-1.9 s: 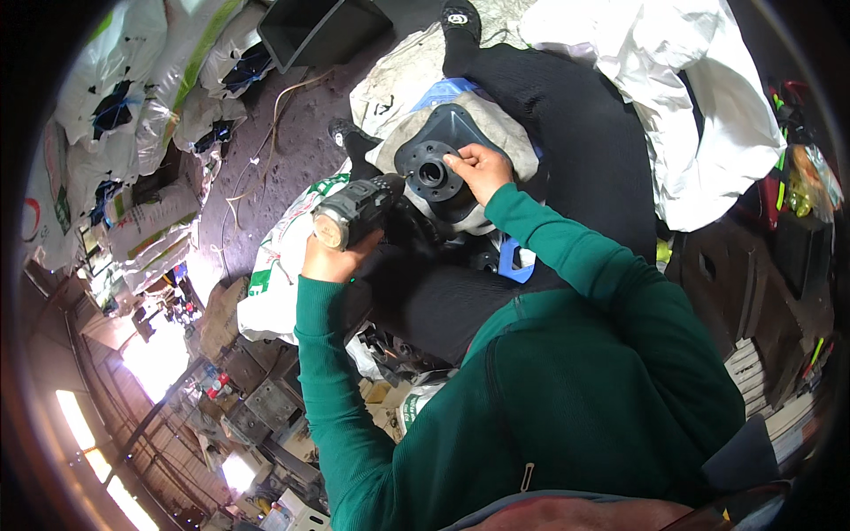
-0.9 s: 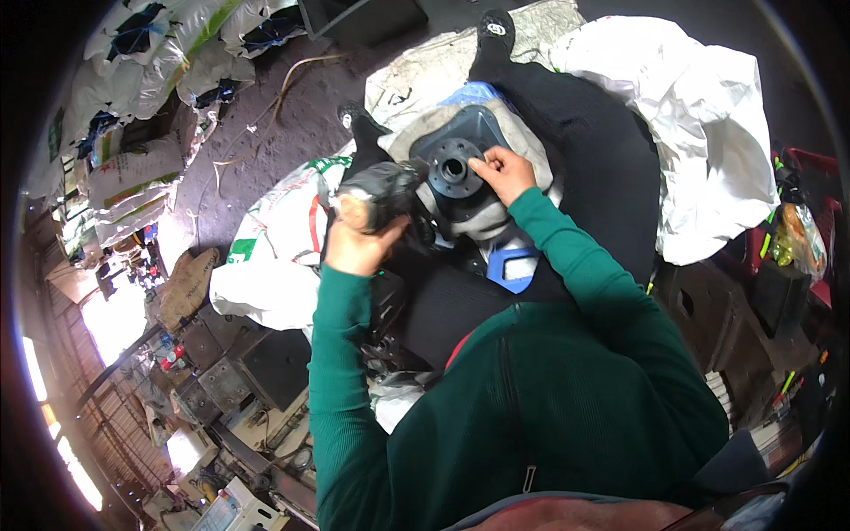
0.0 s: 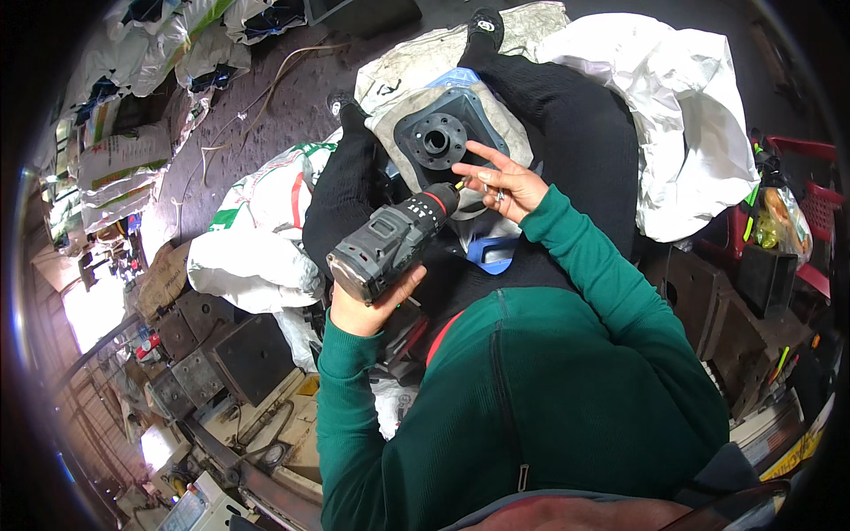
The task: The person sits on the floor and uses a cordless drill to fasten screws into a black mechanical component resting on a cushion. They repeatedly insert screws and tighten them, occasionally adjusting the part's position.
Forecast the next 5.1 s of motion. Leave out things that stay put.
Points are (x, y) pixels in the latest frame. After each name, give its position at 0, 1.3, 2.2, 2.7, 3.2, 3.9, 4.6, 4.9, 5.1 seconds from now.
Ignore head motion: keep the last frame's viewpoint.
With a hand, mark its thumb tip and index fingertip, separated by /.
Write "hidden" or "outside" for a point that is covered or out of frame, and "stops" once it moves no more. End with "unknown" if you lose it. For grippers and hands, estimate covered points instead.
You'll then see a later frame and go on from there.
grey cordless drill: (389, 246) (388, 260) (354, 189) (367, 176) (377, 156) (347, 192) (350, 190) (352, 179) (359, 169)
small bunch of silver screws: (499, 196) (499, 216) hidden hidden hidden hidden hidden hidden hidden
left hand: (416, 277)/(404, 249) (413, 294)/(396, 257) (381, 213)/(367, 180) (386, 202)/(371, 158) (392, 184)/(384, 148) (366, 220)/(358, 177) (369, 219)/(359, 183) (368, 211)/(355, 167) (375, 199)/(364, 161)
right hand: (483, 172)/(467, 150) (476, 193)/(462, 191) (450, 117)/(452, 124) (452, 116)/(455, 129) (450, 116)/(457, 134) (452, 116)/(456, 126) (449, 120)/(448, 127) stops

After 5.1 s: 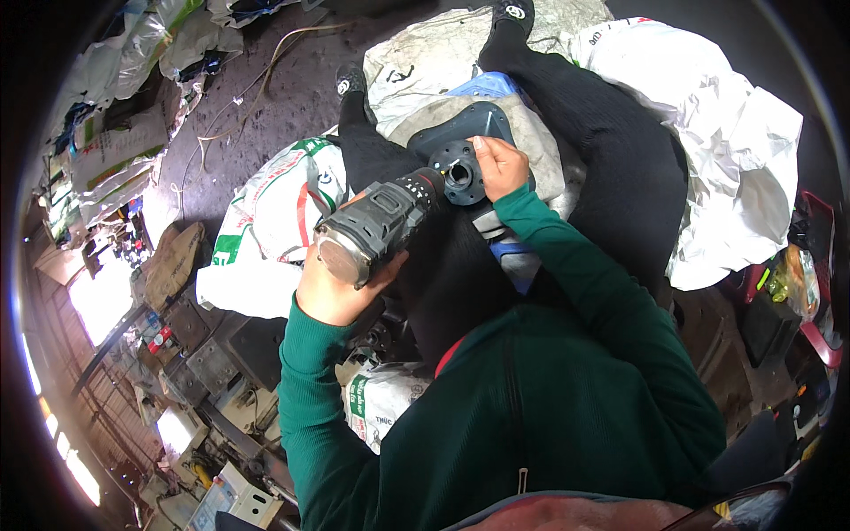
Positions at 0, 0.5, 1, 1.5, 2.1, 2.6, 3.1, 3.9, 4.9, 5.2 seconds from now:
grey cordless drill: (377, 224) (404, 193) (420, 185) (419, 180) (431, 310) (403, 321) (392, 315) (396, 297) (404, 241) (406, 239)
black flanged plastic horn: (460, 159) (464, 144) (469, 139) (467, 137) (467, 168) (467, 168) (467, 168) (467, 168) (465, 158) (464, 158)
small bunch of silver screws: hidden hidden hidden hidden (519, 213) (505, 236) (504, 242) (483, 212) hidden hidden
left hand: (398, 260)/(383, 214) (418, 229)/(409, 190) (413, 226)/(413, 167) (426, 220)/(414, 174) (449, 336)/(445, 305) (424, 339)/(417, 314) (413, 339)/(406, 317) (407, 320)/(404, 285) (401, 269)/(405, 222) (404, 257)/(412, 223)
right hand: (477, 142)/(474, 143) (476, 143)/(472, 144) (475, 144)/(468, 144) (472, 142)/(468, 144) (527, 202)/(504, 164) (506, 215)/(483, 206) (498, 220)/(484, 214) (495, 202)/(483, 201) (480, 166)/(480, 180) (479, 168)/(480, 182)

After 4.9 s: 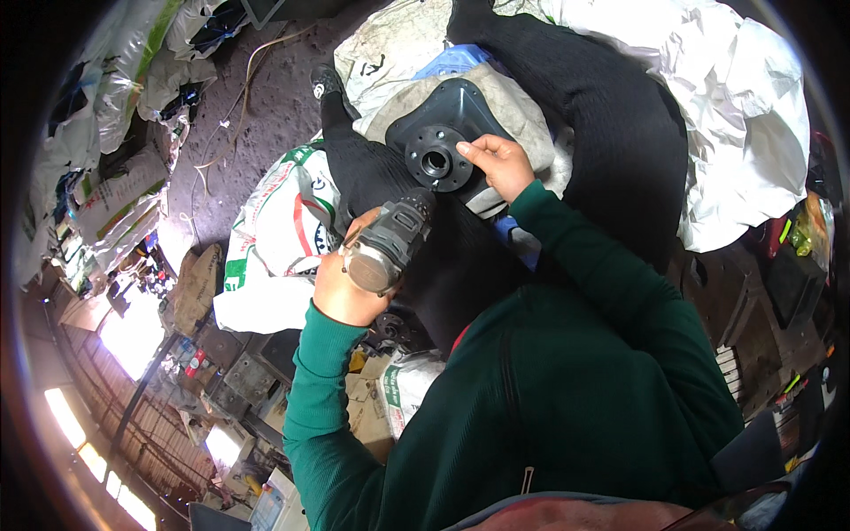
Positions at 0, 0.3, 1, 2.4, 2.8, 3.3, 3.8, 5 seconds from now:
grey cordless drill: (389, 243) (393, 243) (426, 265) (404, 291) (388, 251) (388, 224) (401, 236) (470, 298)
black flanged plastic horn: (442, 143) (441, 143) (447, 144) (447, 144) (447, 144) (448, 139) (447, 141) (338, 350)
left hand: (391, 270)/(386, 223) (393, 257)/(395, 222) (451, 322)/(441, 290) (421, 334)/(416, 307) (410, 300)/(403, 267) (409, 261)/(403, 224) (410, 248)/(412, 211) (328, 360)/(321, 343)
right hand: (460, 147)/(465, 161) (461, 150)/(466, 163) (523, 166)/(482, 170) (488, 220)/(475, 223) (489, 164)/(483, 166) (457, 176)/(463, 181) (447, 185)/(444, 183) (389, 356)/(396, 342)

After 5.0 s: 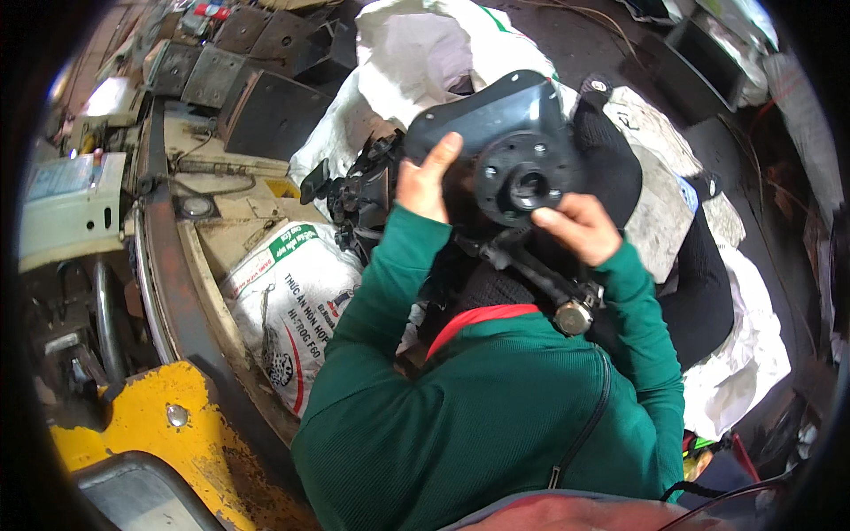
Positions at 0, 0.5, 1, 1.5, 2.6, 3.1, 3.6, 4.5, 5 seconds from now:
black flanged plastic horn: (502, 159) (401, 214) hidden hidden hidden hidden hidden hidden hidden
black flanged plastic horn: hidden hidden hidden hidden hidden hidden hidden (723, 377) (653, 202)
black square insert with cross-shaped top: hidden hidden hidden (502, 97) (656, 204) (658, 208) (658, 208) (658, 208) hidden
white woven sack with green and red print: (432, 60) (453, 71) (483, 79) (493, 82) (492, 47) stops
left hand: (459, 146)/(452, 132) (358, 225)/(347, 239) (506, 91)/(503, 82) (518, 92)/(504, 88) (636, 197)/(637, 161) (588, 207)/(603, 179) (588, 205)/(603, 181) (582, 201)/(596, 182) (509, 270)/(534, 252)
right hand: (542, 225)/(537, 225) (487, 102)/(523, 81) (568, 143)/(562, 150) (577, 145)/(572, 141) (693, 345)/(693, 346) (694, 346)/(694, 349) (690, 344)/(688, 350) (731, 384)/(728, 392) (675, 213)/(669, 218)

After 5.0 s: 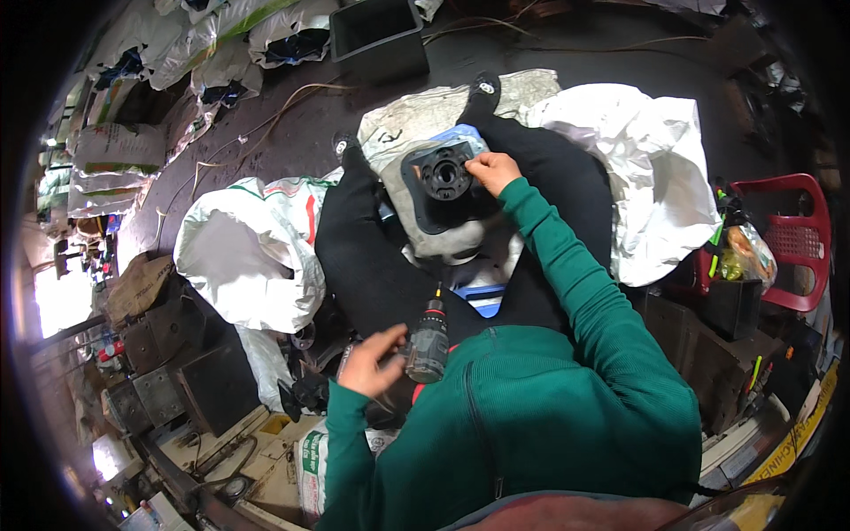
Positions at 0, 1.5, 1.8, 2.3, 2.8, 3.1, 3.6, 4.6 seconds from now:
grey cordless drill: (426, 345) (404, 293) (401, 293) (388, 259) (371, 199) (363, 186) (365, 176) (375, 174)
left hand: (400, 360)/(403, 330) (428, 317)/(410, 270) (420, 312)/(420, 274) (408, 278)/(409, 241) (383, 224)/(375, 199) (376, 214)/(367, 194) (376, 201)/(371, 180) (381, 197)/(381, 173)
right hand: (464, 164)/(469, 170) (480, 208)/(470, 181) (477, 210)/(465, 186) (481, 190)/(469, 185) (452, 177)/(453, 181) (450, 173)/(449, 173) (447, 171)/(446, 172) (451, 182)/(455, 181)

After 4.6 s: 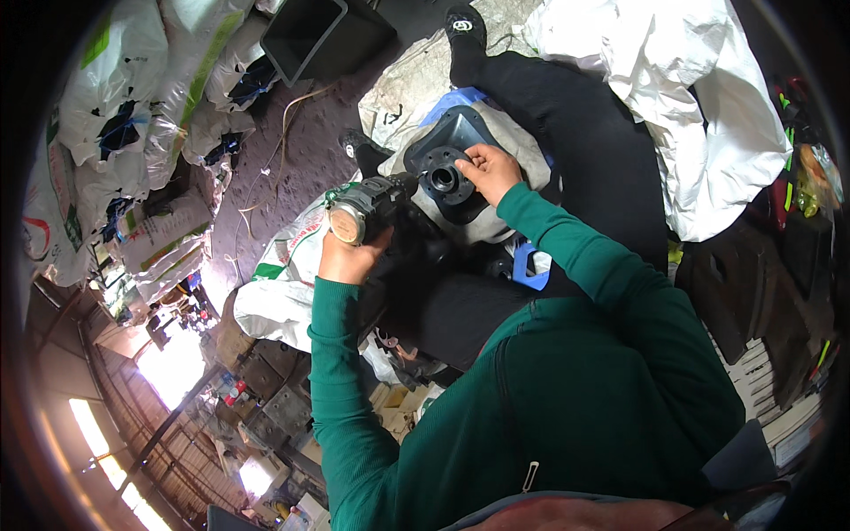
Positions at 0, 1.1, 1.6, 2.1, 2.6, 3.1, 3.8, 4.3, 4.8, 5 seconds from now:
grey cordless drill: (368, 207) (367, 192) (480, 345) (478, 323) stops
left hand: (381, 231)/(371, 206) (392, 217)/(384, 207) (476, 366)/(460, 317) (483, 207)/(431, 146) (475, 192)/(428, 142) (421, 244)/(380, 223) (421, 245)/(383, 228) (420, 235)/(385, 213) (420, 237)/(386, 214) (419, 245)/(390, 222)
right hand: (458, 164)/(463, 158) (460, 156)/(459, 140) (478, 145)/(465, 138) (473, 160)/(464, 145) (460, 162)/(458, 133) (724, 291)/(725, 284) (797, 199)/(805, 203) (807, 200)/(811, 200) unknown

